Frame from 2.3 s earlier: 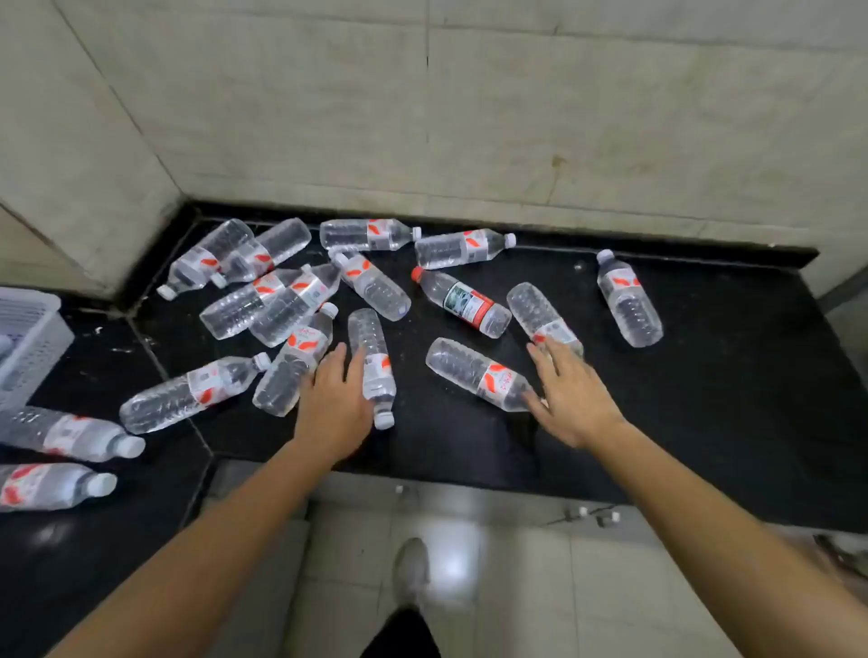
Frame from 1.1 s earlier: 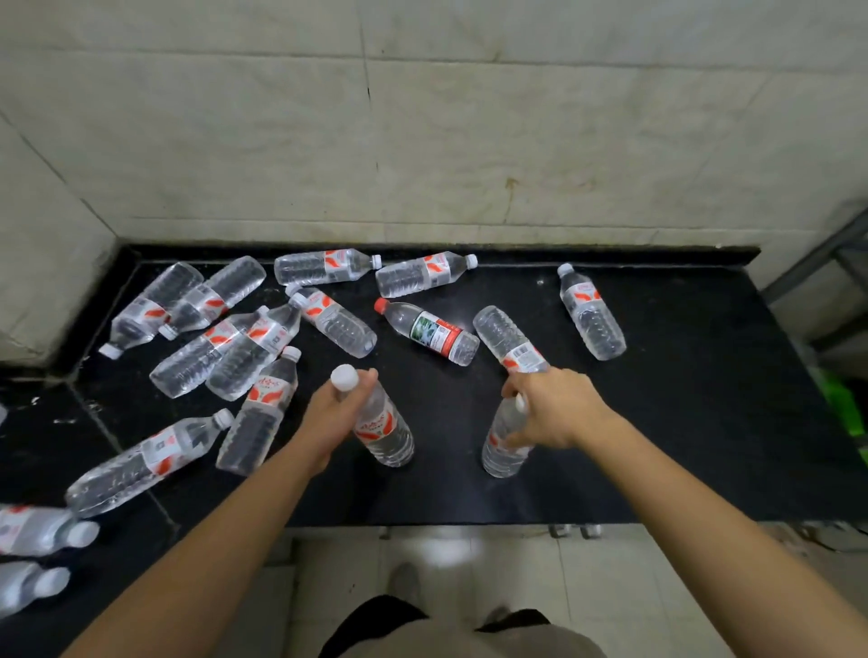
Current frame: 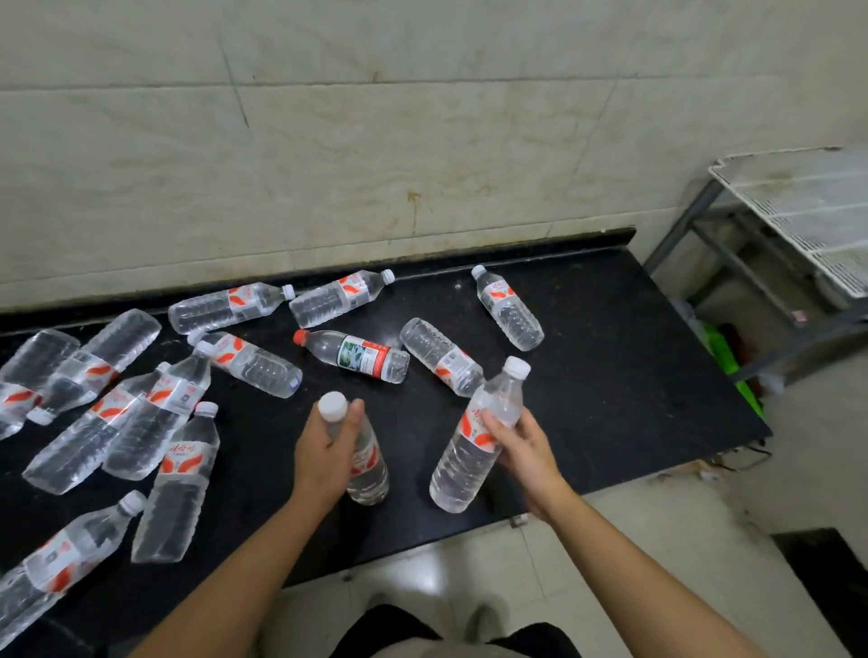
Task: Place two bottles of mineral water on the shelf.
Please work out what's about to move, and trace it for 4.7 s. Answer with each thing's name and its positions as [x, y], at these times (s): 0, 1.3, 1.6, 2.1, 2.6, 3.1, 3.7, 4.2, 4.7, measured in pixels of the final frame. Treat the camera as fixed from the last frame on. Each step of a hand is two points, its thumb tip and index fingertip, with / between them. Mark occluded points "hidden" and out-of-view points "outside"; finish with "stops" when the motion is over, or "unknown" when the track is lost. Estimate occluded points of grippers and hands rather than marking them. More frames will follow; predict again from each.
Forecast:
clear water bottle with white cap: [357, 452] outside outside outside [826, 109] stops
clear water bottle with white cap: [477, 437] outside outside outside outside outside [866, 108] stops
left hand: [360, 401]/[354, 414] outside outside outside outside outside outside outside outside/[863, 327]
right hand: [481, 418]/[487, 401] outside outside outside outside outside outside outside [838, 256]/[849, 187]

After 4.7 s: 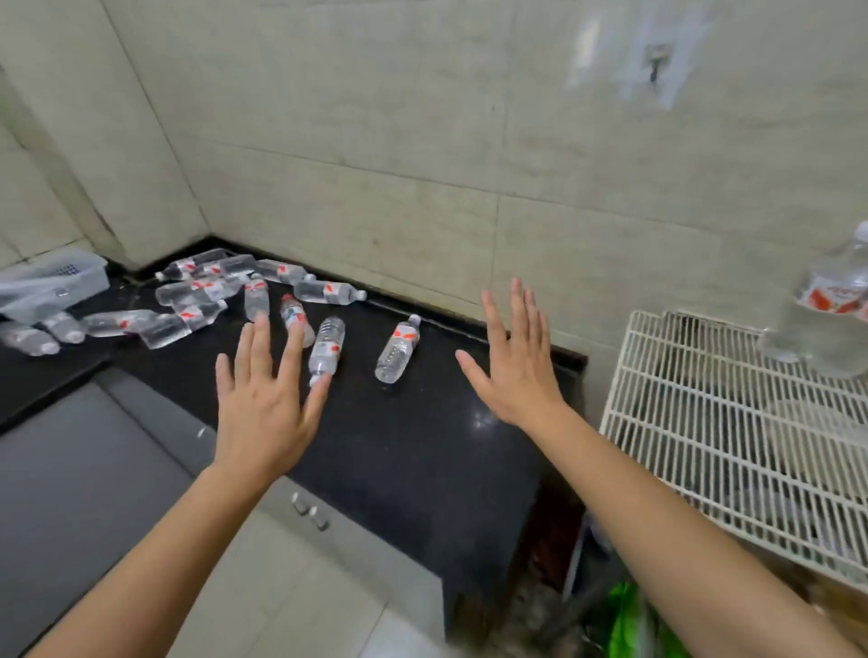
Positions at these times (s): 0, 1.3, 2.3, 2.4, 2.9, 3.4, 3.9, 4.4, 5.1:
clear water bottle with white cap: [327, 350] [327, 350] [306, 329] [306, 331] [296, 340] [322, 329] [453, 387] [698, 399] [774, 282]
clear water bottle with white cap: [397, 350] [397, 350] [378, 384] [378, 376] [359, 385] [376, 386] [581, 491] outside outside
left hand: [323, 376]/[293, 331] [282, 371]/[301, 342] [309, 309]/[316, 311] [311, 314]/[319, 313] [296, 327]/[309, 324] [317, 304]/[331, 309] [454, 346]/[471, 339] [724, 354]/[746, 333] [812, 245]/[809, 233]
right hand: [463, 350]/[490, 291] [370, 355]/[397, 332] [350, 369]/[390, 357] [347, 362]/[386, 347] [325, 366]/[365, 360] [343, 356]/[377, 365] [528, 447]/[594, 465] outside outside

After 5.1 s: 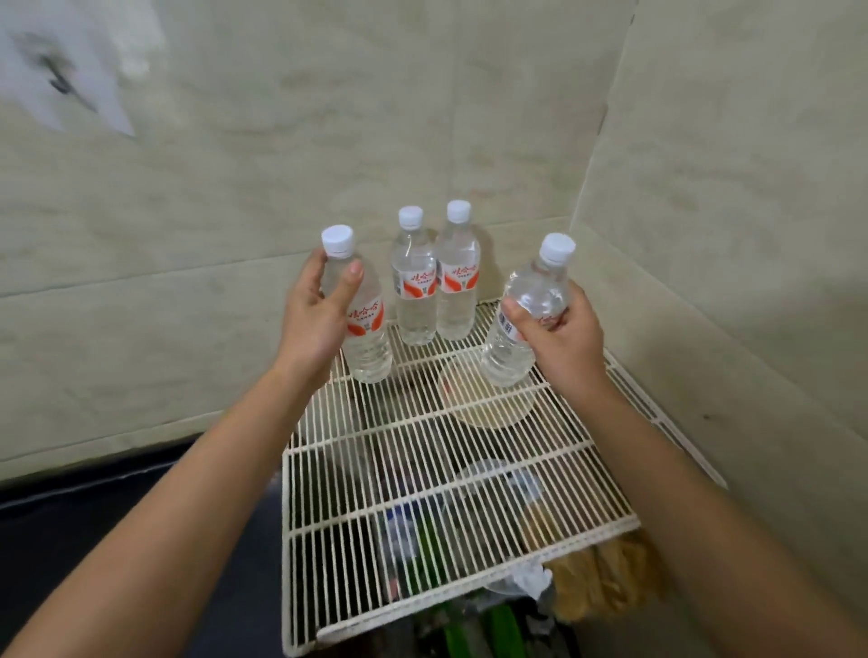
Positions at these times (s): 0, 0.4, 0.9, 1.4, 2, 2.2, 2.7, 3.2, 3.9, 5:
clear water bottle with white cap: [357, 308] [368, 284] stops
clear water bottle with white cap: [526, 312] [506, 264] [497, 262] stops
left hand: [358, 267]/[355, 249] [372, 243]/[365, 228] [374, 244]/[374, 227] [379, 242]/[371, 226] [180, 427]/[116, 379] outside unknown
right hand: [506, 302]/[532, 283] [485, 250]/[509, 235] [491, 243]/[500, 235] [484, 252]/[525, 220] [335, 356]/[344, 275] [175, 472]/[174, 363] unknown

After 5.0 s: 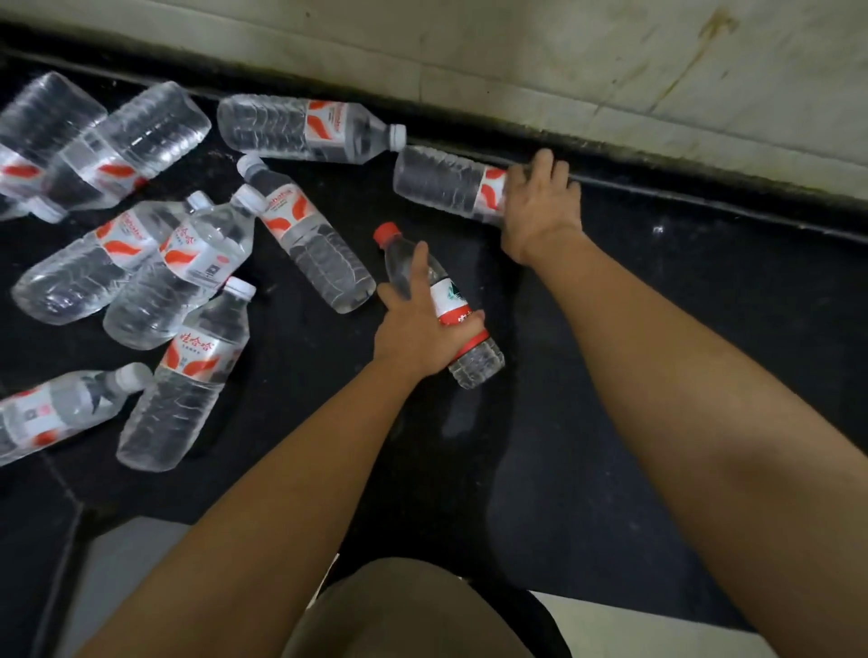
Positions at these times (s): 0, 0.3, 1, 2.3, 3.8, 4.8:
water bottle with red cap: [441, 307] [435, 321] [439, 443] [481, 459] hidden outside
clear water bottle with white cap: [465, 187] [503, 246] [576, 423] [660, 462] hidden outside
left hand: [483, 315]/[421, 241] [471, 333]/[403, 258] [462, 428]/[419, 348] [507, 474]/[485, 405] unknown
right hand: [511, 236]/[524, 161] [519, 306]/[559, 266] [593, 487]/[622, 420] [627, 456]/[701, 420] unknown

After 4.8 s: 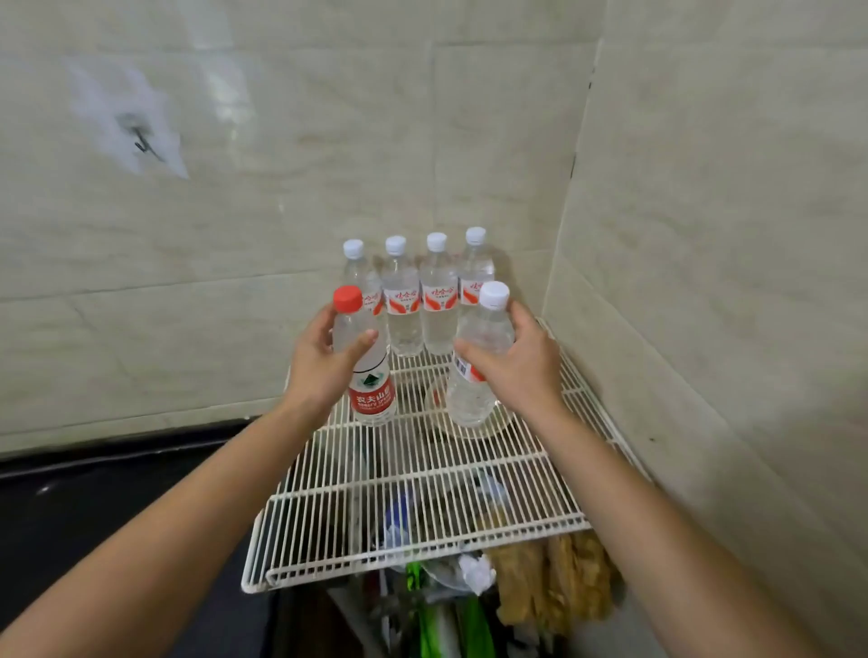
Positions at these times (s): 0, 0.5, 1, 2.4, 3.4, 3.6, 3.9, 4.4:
water bottle with red cap: [365, 358] [356, 321] [362, 330] stops
clear water bottle with white cap: [479, 355] [412, 322] [418, 329] [401, 321] stops
left hand: [376, 332]/[358, 299] [364, 296]/[362, 276] [379, 386]/[358, 357] [303, 414]/[277, 381] outside outside outside outside
right hand: [456, 341]/[489, 302] [388, 321]/[427, 282] [411, 395]/[430, 367] [395, 399]/[408, 353] outside outside outside outside

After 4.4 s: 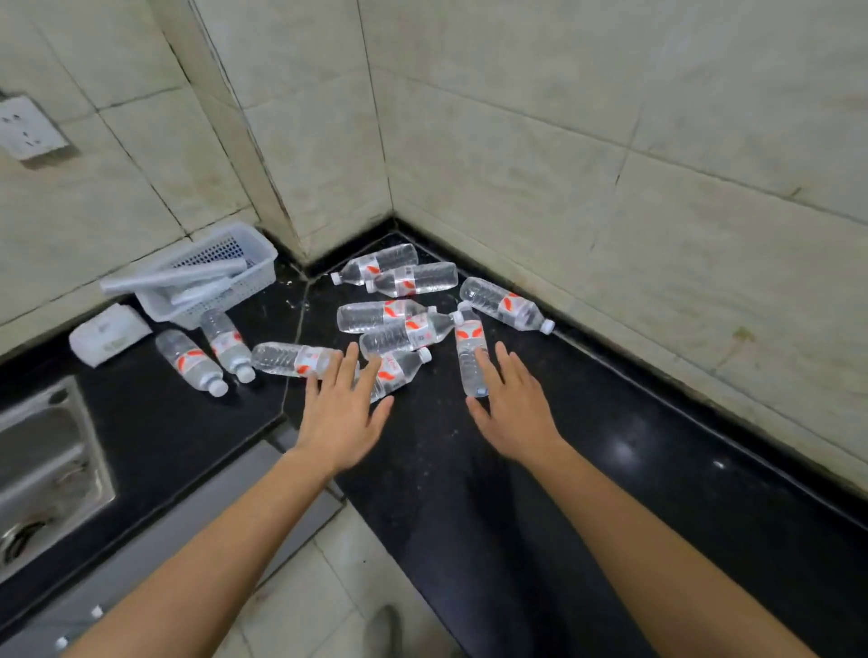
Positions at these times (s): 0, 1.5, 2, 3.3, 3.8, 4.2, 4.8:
clear water bottle with white cap: [391, 373] [393, 397] [396, 422] [659, 445] hidden hidden hidden
clear water bottle with white cap: [472, 350] [487, 444] [490, 444] outside hidden hidden hidden
left hand: [388, 395]/[373, 353] [394, 428]/[379, 384] [411, 434]/[385, 393] [688, 521]/[670, 416] unknown
right hand: [469, 395]/[483, 344] [479, 457]/[514, 454] [458, 431]/[519, 402] outside unknown

